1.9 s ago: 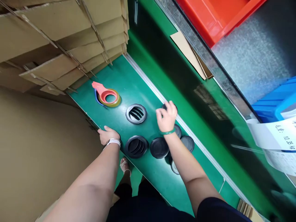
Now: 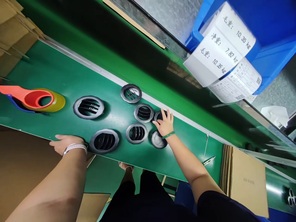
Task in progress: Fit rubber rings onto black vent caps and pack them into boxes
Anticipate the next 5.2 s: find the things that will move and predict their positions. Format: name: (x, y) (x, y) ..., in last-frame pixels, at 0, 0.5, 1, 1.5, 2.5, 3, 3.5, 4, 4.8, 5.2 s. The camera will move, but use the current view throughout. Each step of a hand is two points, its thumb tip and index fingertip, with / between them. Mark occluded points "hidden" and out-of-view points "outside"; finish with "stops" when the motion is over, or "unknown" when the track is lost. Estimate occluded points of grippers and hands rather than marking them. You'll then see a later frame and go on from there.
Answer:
black round louvered vent cap: (160, 118) (163, 118) (163, 118) (163, 118) (163, 118) (163, 118) (163, 118) (163, 117) (172, 123) (165, 132)
black round louvered vent cap: (159, 139) (158, 138) (157, 138) (157, 138) (175, 137) (173, 138) (164, 148) (164, 154) stops
right hand: (156, 120)/(158, 123) (155, 142)/(158, 142) (181, 129)/(185, 124) (183, 129)/(186, 124) (184, 129)/(186, 124) (184, 129)/(186, 124) (184, 125)/(186, 121) (183, 115)/(185, 111) stops

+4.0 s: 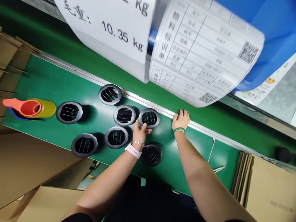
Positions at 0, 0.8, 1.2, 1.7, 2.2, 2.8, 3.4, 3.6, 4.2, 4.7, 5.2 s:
black round louvered vent cap: (124, 115) (124, 115) (124, 115) (129, 112) (128, 114) (96, 158) (123, 170) (125, 166) stops
black round louvered vent cap: (149, 118) (149, 129) (151, 136) (151, 136) (151, 136) (151, 136) (151, 136) (151, 136) (151, 136) (151, 136) (147, 136)
black round louvered vent cap: (152, 155) (152, 155) (152, 155) (152, 155) (152, 155) (152, 155) (152, 155) (152, 155) (147, 166) (145, 171) (151, 163)
left hand: (147, 122)/(140, 118) (143, 140)/(136, 129) (139, 134)/(135, 127) (125, 120)/(121, 111) (121, 118)/(121, 105) (75, 174)/(80, 141) (111, 182)/(115, 167) (112, 174)/(116, 164) (119, 152)/(105, 140) (129, 155)/(122, 139) (158, 188)/(158, 166)
right hand: (177, 114)/(181, 110) (177, 115)/(180, 110) (176, 115)/(179, 110) (176, 115)/(178, 109) (176, 115)/(177, 109) (149, 131)/(154, 115) (126, 191)/(115, 174) (130, 186)/(118, 169) (139, 181)/(136, 163) (147, 156)/(152, 137) (145, 152)/(147, 134)

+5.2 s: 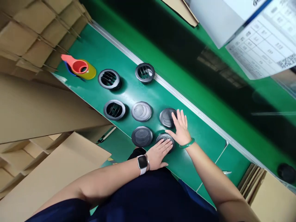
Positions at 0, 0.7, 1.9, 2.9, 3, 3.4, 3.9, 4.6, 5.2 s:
black round louvered vent cap: (142, 136) (125, 156) outside stops
black round louvered vent cap: (168, 117) (162, 120) outside stops
black round louvered vent cap: (142, 112) (142, 112) (142, 112) (128, 141) (86, 158) outside outside stops
black round louvered vent cap: (165, 142) (169, 143) (169, 143) (161, 141) (137, 149) outside (23, 121) hidden hidden
left hand: (167, 165)/(172, 146) (131, 167)/(127, 145) outside (127, 153)/(130, 134) (91, 168)/(85, 150) outside outside (37, 157)/(11, 146) (118, 112)/(100, 93)
right hand: (165, 129)/(171, 113) (149, 128)/(157, 105) outside (152, 147)/(161, 132) (131, 156)/(130, 137) outside (18, 138)/(9, 125) (118, 102)/(119, 100) (126, 101)/(125, 99)

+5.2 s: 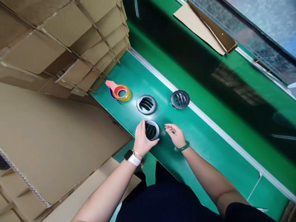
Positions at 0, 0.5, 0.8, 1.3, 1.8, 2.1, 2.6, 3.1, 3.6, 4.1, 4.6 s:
black round louvered vent cap: (146, 104) (146, 104) (147, 105) (151, 105) (159, 112) (158, 115) (155, 112) outside (7, 188) outside hidden
black round louvered vent cap: (150, 130) (145, 129) (138, 132) (144, 133) (148, 131) (148, 131) (147, 144) outside outside outside hidden
left hand: (157, 138)/(145, 120) (157, 139)/(132, 116) (150, 139)/(125, 120) (152, 139)/(138, 123) (156, 136)/(148, 123) (157, 137)/(151, 124) (154, 153)/(150, 136) outside (3, 202)/outside (19, 187)/(9, 177) (130, 194)/(134, 189)
right hand: (167, 128)/(165, 125) (160, 118)/(158, 113) (153, 104)/(155, 101) (161, 108)/(163, 103) (168, 113)/(168, 109) (157, 124)/(155, 114) (154, 120)/(154, 108) outside (13, 207)/(6, 194) (76, 204)/(74, 203) (182, 98)/(184, 99)

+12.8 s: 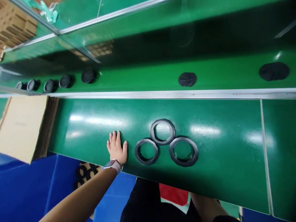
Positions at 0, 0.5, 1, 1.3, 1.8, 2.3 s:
black rubber ring: (147, 152) (147, 152) (147, 152) (147, 151) (131, 142) (152, 133)
flat black vent disc: (187, 79) (187, 79) (187, 79) (187, 79) (187, 79) (180, 76)
left hand: (125, 141)/(119, 132) (126, 138)/(121, 130) (138, 163)/(140, 154) (140, 159)/(144, 153) (124, 148)/(130, 142) (140, 137)/(146, 129)

